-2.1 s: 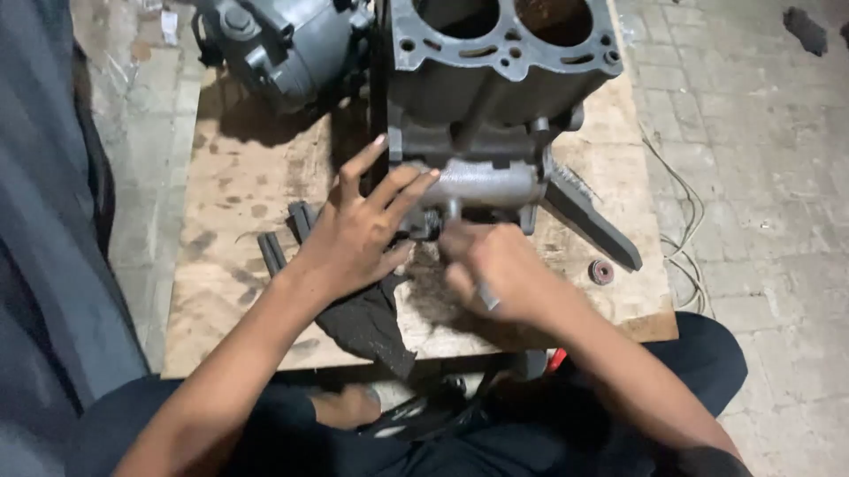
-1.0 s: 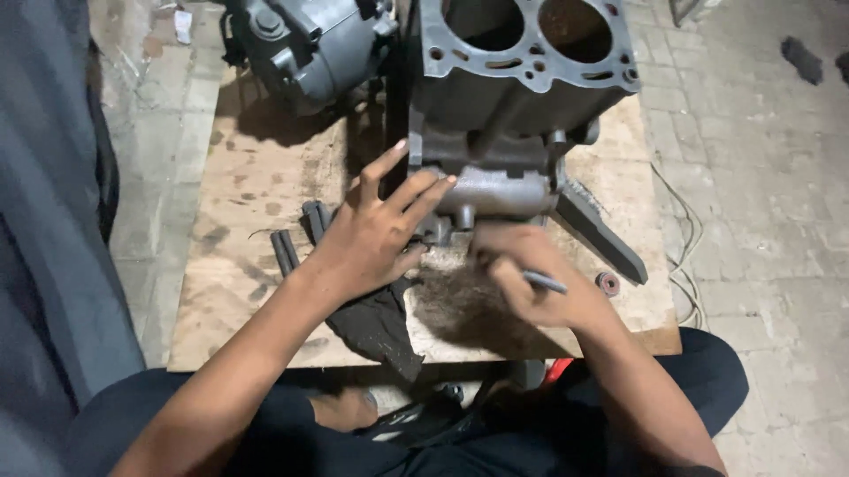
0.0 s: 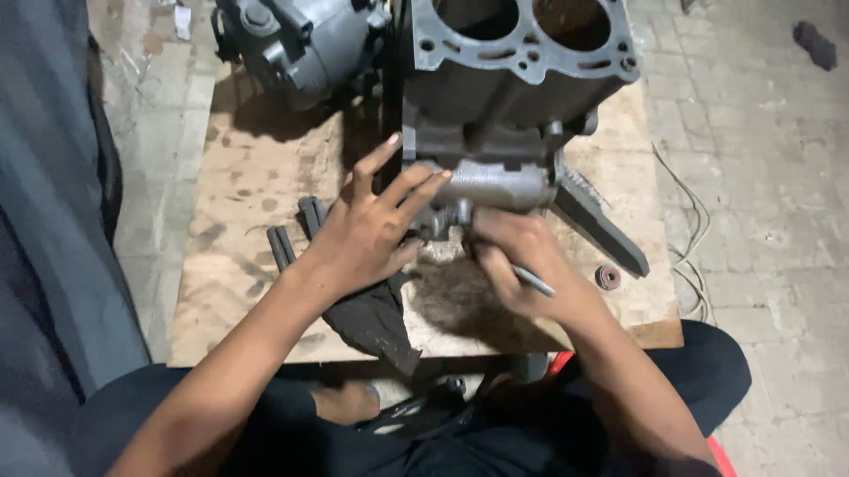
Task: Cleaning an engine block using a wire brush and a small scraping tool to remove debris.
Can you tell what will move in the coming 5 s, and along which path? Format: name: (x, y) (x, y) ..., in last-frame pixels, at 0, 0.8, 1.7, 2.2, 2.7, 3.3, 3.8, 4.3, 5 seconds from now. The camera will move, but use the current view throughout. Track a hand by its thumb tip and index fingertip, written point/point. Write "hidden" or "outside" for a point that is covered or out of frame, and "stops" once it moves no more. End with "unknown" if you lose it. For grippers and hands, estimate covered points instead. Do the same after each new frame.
small gray-handled scraping brush: (515, 269) (489, 273) (505, 249) (501, 263) (483, 298) (482, 288) (490, 285) (515, 260) (526, 272)
right hand: (484, 244)/(489, 265) (473, 263)/(482, 277) (479, 229)/(474, 255) (473, 241)/(474, 271) (465, 274)/(468, 294) (453, 267)/(465, 263) (461, 271)/(484, 275) (481, 239)/(484, 266) (491, 257)/(472, 287)

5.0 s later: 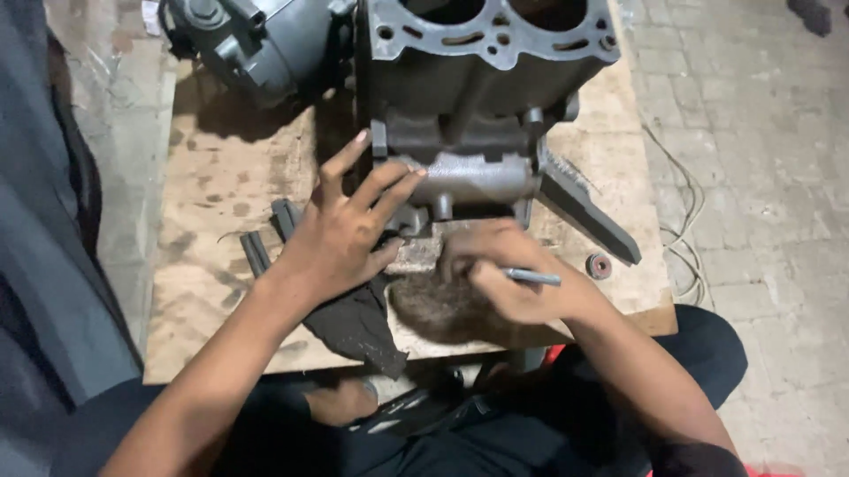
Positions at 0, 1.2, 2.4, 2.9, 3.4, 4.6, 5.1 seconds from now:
small gray-handled scraping brush: (507, 272) (471, 259) (469, 271) (502, 263) (547, 261) (520, 189) (518, 167)
left hand: (397, 235)/(417, 173) (402, 241)/(414, 168) (404, 238)/(418, 168) (401, 243)/(419, 166) (372, 207)/(369, 136) (416, 34)/(451, 20) (415, 38)/(454, 20)
right hand: (468, 258)/(452, 289) (435, 233)/(451, 265) (436, 265)/(455, 275) (461, 261)/(458, 289) (513, 261)/(497, 257) (491, 189)/(491, 217) (490, 155)/(488, 186)

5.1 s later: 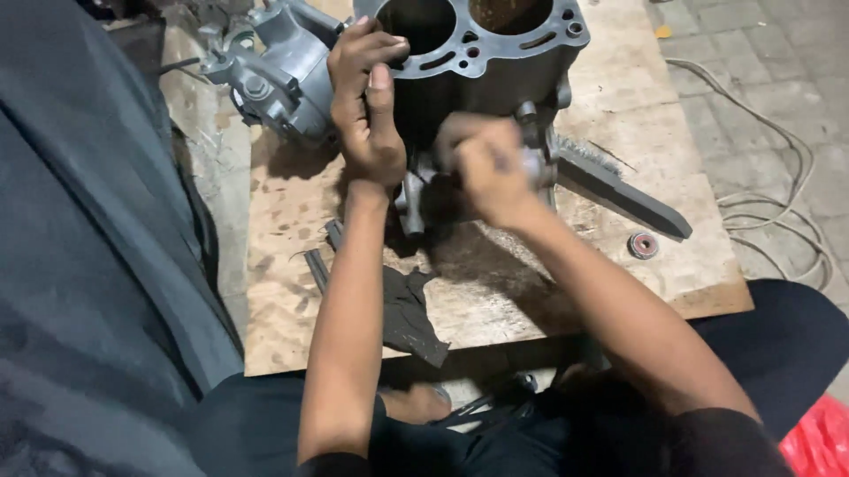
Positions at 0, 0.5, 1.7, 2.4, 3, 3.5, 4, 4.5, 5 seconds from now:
small gray-handled scraping brush: (491, 156) (492, 193) (491, 195) (459, 261) (496, 179) (463, 216) (490, 238) (500, 187) (496, 187)
left hand: (369, 73)/(404, 49) (368, 80)/(400, 54) (369, 73)/(398, 53) (372, 76)/(401, 56) (365, 82)/(394, 59) (370, 86)/(398, 60) (372, 84)/(400, 63) (370, 82)/(399, 59) (377, 75)/(399, 67)
right hand: (464, 150)/(467, 177) (470, 191)/(479, 216) (454, 196)/(440, 212) (433, 256)/(425, 257) (463, 188)/(463, 218) (446, 202)/(441, 232) (463, 223)/(479, 250) (476, 196)/(473, 218) (470, 189)/(473, 217)

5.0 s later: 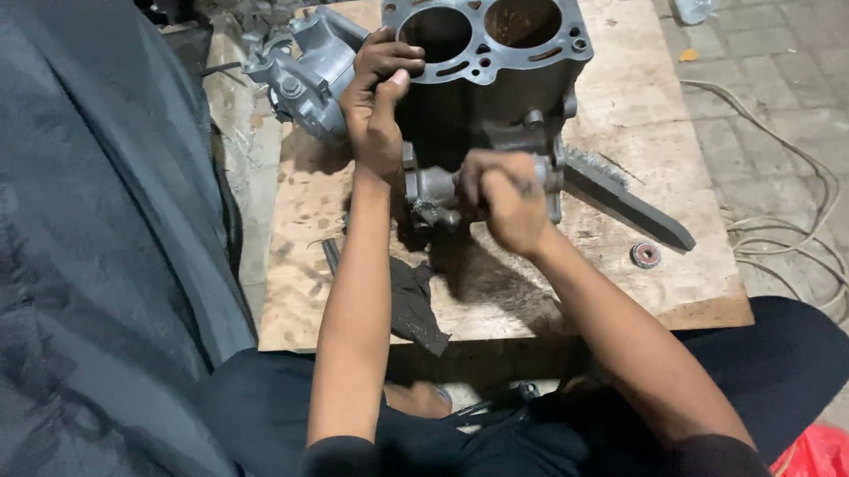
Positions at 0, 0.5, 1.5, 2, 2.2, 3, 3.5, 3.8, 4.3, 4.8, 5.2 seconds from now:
small gray-handled scraping brush: (501, 183) (501, 184) (474, 187) (487, 214) (478, 235) (579, 297) (643, 294) (663, 303) (659, 301) (603, 300) (384, 254)
dark rag: (413, 305) (413, 305) (413, 305) (413, 305) (413, 305) (413, 305) (460, 290) (531, 241) (486, 291) (413, 254) (351, 217)
left hand: (402, 76)/(421, 71) (363, 110)/(375, 93) (413, 225)/(400, 176) (413, 227)/(399, 178) (414, 229)/(400, 179) (416, 259)/(396, 192) (453, 337)/(454, 276) (503, 247)/(520, 226) (473, 289)/(477, 295) (404, 249)/(404, 233) (346, 247)/(354, 217)
right hand: (478, 183)/(479, 209) (493, 176)/(478, 183) (454, 201)/(475, 211) (462, 211)/(482, 223) (448, 226)/(482, 237) (563, 282)/(567, 289) (629, 283)/(637, 287) (650, 292)/(652, 297) (641, 285)/(643, 294) (579, 292)/(586, 287) (376, 271)/(395, 260)

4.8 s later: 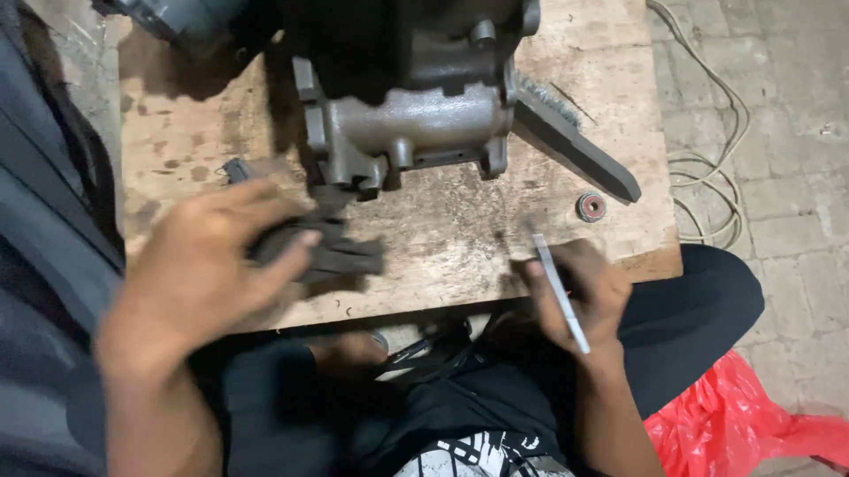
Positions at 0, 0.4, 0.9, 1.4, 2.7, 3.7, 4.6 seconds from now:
small gray-handled scraping brush: (557, 284) (292, 228) (363, 227) (229, 163) (198, 163) (205, 162) (205, 162)
dark rag: (318, 248) (229, 188) (217, 192) stops
large wire brush: (573, 140) (573, 140) (573, 140) (591, 125) (468, 274) (473, 270) (578, 265)
left hand: (310, 231)/(309, 204) (226, 225)/(235, 181) (334, 237)/(340, 210) (200, 155)/(188, 172) (280, 196)/(275, 174) (316, 200)/(307, 170) (411, 232)/(421, 219)
right hand: (529, 270)/(536, 262) (273, 259)/(302, 237) (381, 257)/(373, 211) (624, 177)/(635, 140) (487, 310)/(479, 269) (489, 319)/(483, 275) (578, 317)/(610, 271)

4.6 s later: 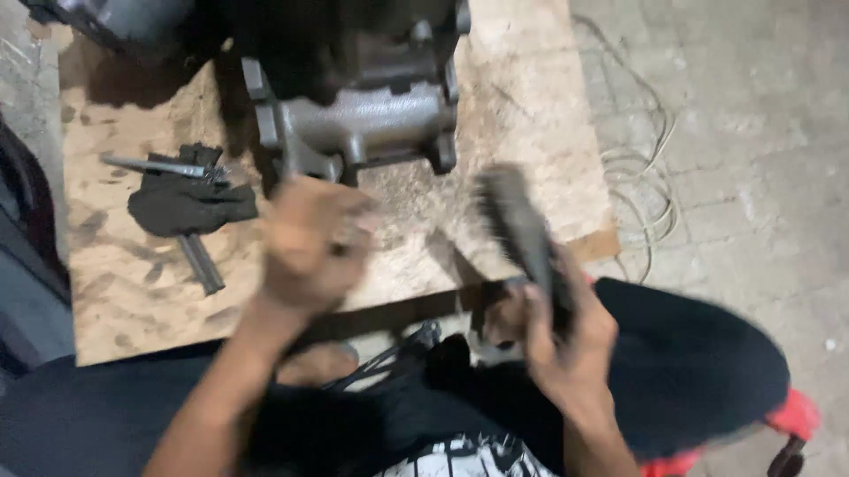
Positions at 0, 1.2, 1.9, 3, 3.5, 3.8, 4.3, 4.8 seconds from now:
large wire brush: (524, 241) (525, 117) (483, 112) (423, 132) (376, 119) (445, 96) (438, 65) (552, 16)
small round bearing with red center: hidden (328, 225) (289, 158) (282, 124) (308, 131) (316, 135) outside (417, 79)
left hand: (368, 220)/(376, 206) (342, 237)/(335, 215) (282, 159)/(280, 145) (280, 114)/(266, 117) (303, 121)/(298, 115) (308, 132)/(302, 122) outside (398, 81)/(397, 68)
right hand: (528, 289)/(552, 244) (555, 150)/(545, 96) (511, 170)/(512, 134) (433, 154)/(444, 118) (395, 149)/(405, 108) (474, 128)/(507, 85) (492, 128)/(494, 75) (578, 96)/(627, 38)

